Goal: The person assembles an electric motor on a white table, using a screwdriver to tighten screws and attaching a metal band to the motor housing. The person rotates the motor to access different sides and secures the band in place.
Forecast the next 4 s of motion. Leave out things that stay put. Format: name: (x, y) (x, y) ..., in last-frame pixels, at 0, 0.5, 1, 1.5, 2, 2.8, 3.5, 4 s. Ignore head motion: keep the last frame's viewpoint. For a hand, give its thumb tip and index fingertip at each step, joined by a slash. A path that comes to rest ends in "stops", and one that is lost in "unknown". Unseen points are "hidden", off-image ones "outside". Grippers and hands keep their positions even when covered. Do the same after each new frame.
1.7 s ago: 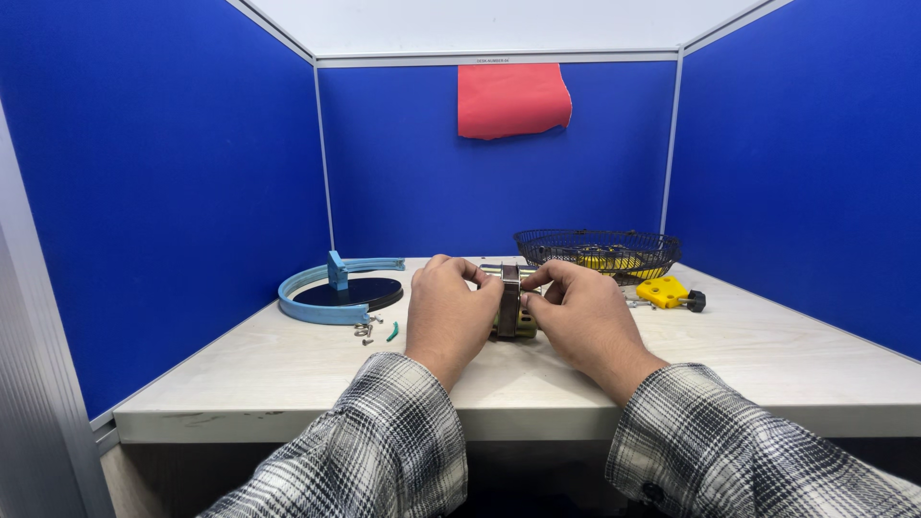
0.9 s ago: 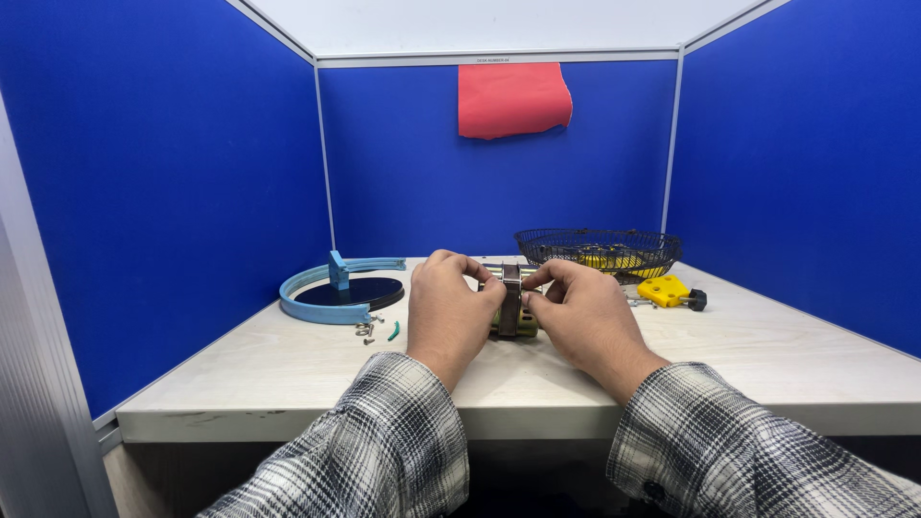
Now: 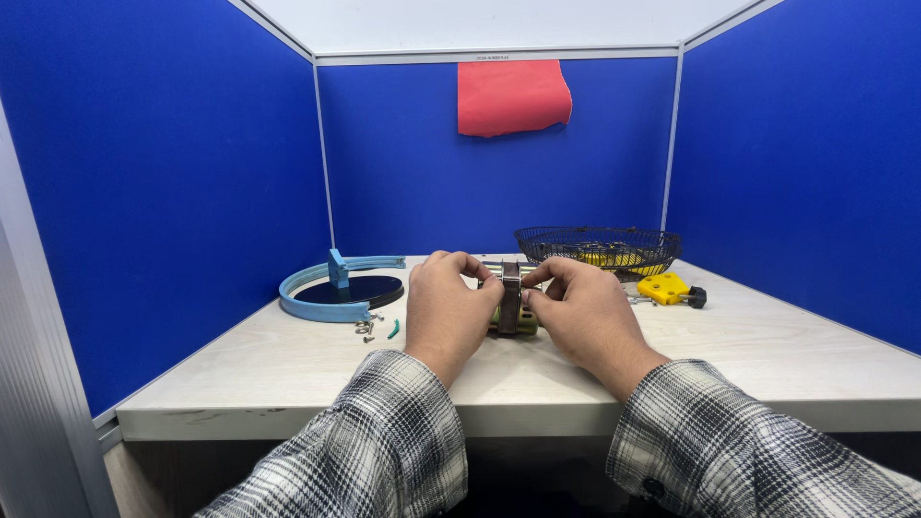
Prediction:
left hand: (493, 282)/(485, 288) (488, 274)/(479, 282) (489, 273)/(472, 268) stops

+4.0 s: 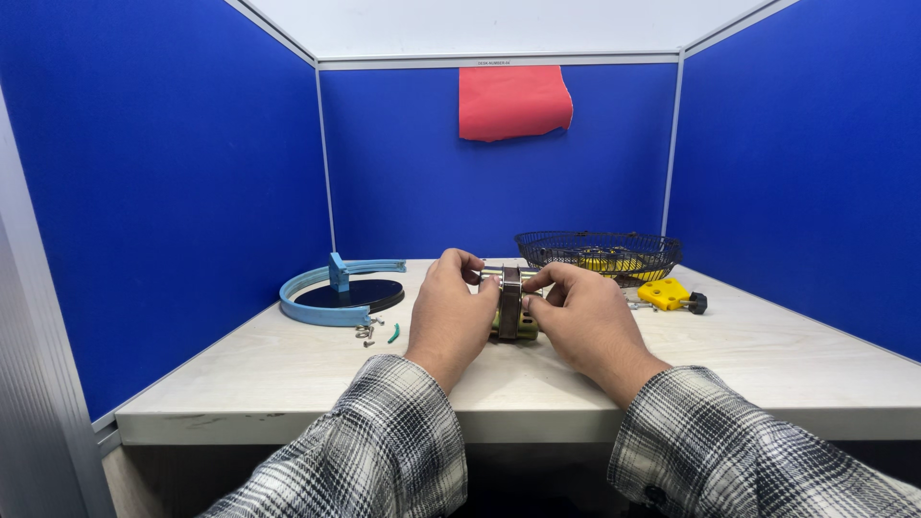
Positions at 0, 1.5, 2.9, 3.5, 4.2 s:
metal electric motor: (509, 304) (504, 303) (488, 294) stops
left hand: (492, 281)/(474, 272) (493, 290)/(484, 287) (518, 305)/(466, 275) (516, 308)/(464, 277) (507, 308)/(459, 276)
right hand: (527, 301)/(530, 295) (536, 299)/(535, 294) (595, 300)/(590, 294) (596, 302)/(594, 291) (610, 271)/(610, 268)

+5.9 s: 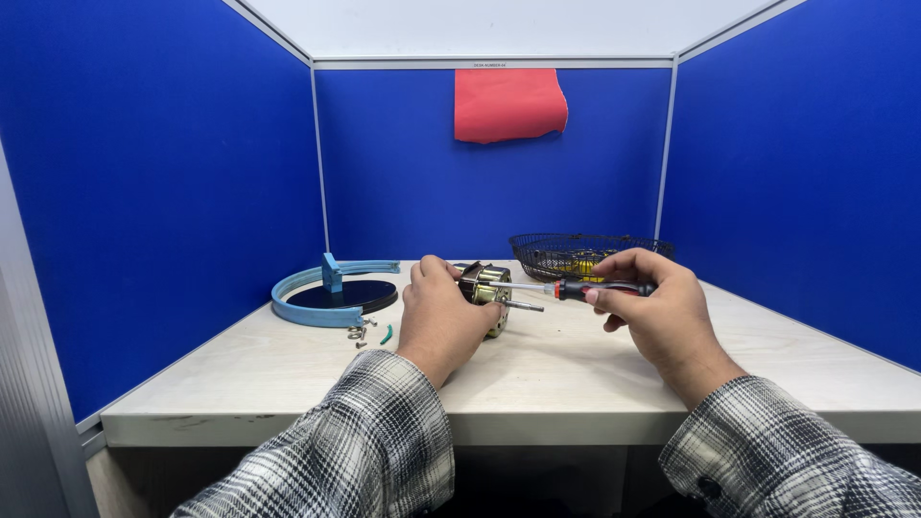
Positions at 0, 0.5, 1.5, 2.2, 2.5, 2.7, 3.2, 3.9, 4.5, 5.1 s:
screwdriver with red and black handle: (568, 289) (566, 298) (559, 310) (545, 317) (546, 330) (538, 323) (548, 329) (544, 302) (544, 317) (528, 293)
left hand: (501, 309)/(455, 279) (501, 313)/(453, 272) (500, 316)/(463, 275) (490, 318)/(450, 268) (486, 321)/(448, 270) (487, 321)/(448, 267) (491, 321)/(450, 264) (488, 321)/(448, 265) (490, 317)/(447, 262) (508, 321)/(451, 279)
right hand: (586, 286)/(592, 275) (576, 304)/(579, 286) (564, 306)/(559, 317) (531, 318)/(542, 333) (539, 311)/(527, 352) (531, 321)/(535, 355) (531, 316)/(532, 361) (526, 308)/(542, 317) (534, 296)/(524, 341) (521, 316)/(539, 317)

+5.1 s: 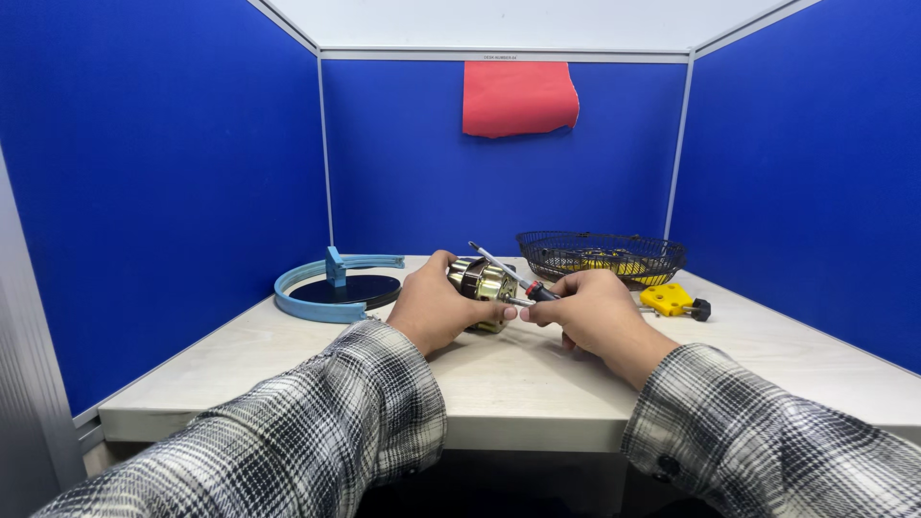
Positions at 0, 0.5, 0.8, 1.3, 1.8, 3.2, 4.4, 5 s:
metal electric motor: (481, 289) (475, 293) (487, 294) (485, 297) (484, 297) (497, 295) (510, 299) (511, 305)
screwdriver with red and black handle: (535, 291) (536, 276) (542, 281) (555, 282) (554, 284) (536, 321) stops
long silver screw: hidden hidden hidden hidden hidden (526, 260) (524, 285) (522, 288)
left hand: (515, 318)/(459, 275) (501, 265)/(458, 287) (503, 274)/(474, 292) (391, 277)/(387, 279) (394, 305)/(391, 314) (489, 277)/(483, 245) (507, 289)/(509, 277) (508, 289)/(510, 281)
right hand: (528, 314)/(546, 314) (515, 304)/(532, 305) (524, 305)/(541, 309) (555, 302)/(561, 305) (560, 310)/(560, 318) (538, 266)/(535, 259) (527, 294)/(537, 283) (527, 289)/(531, 291)

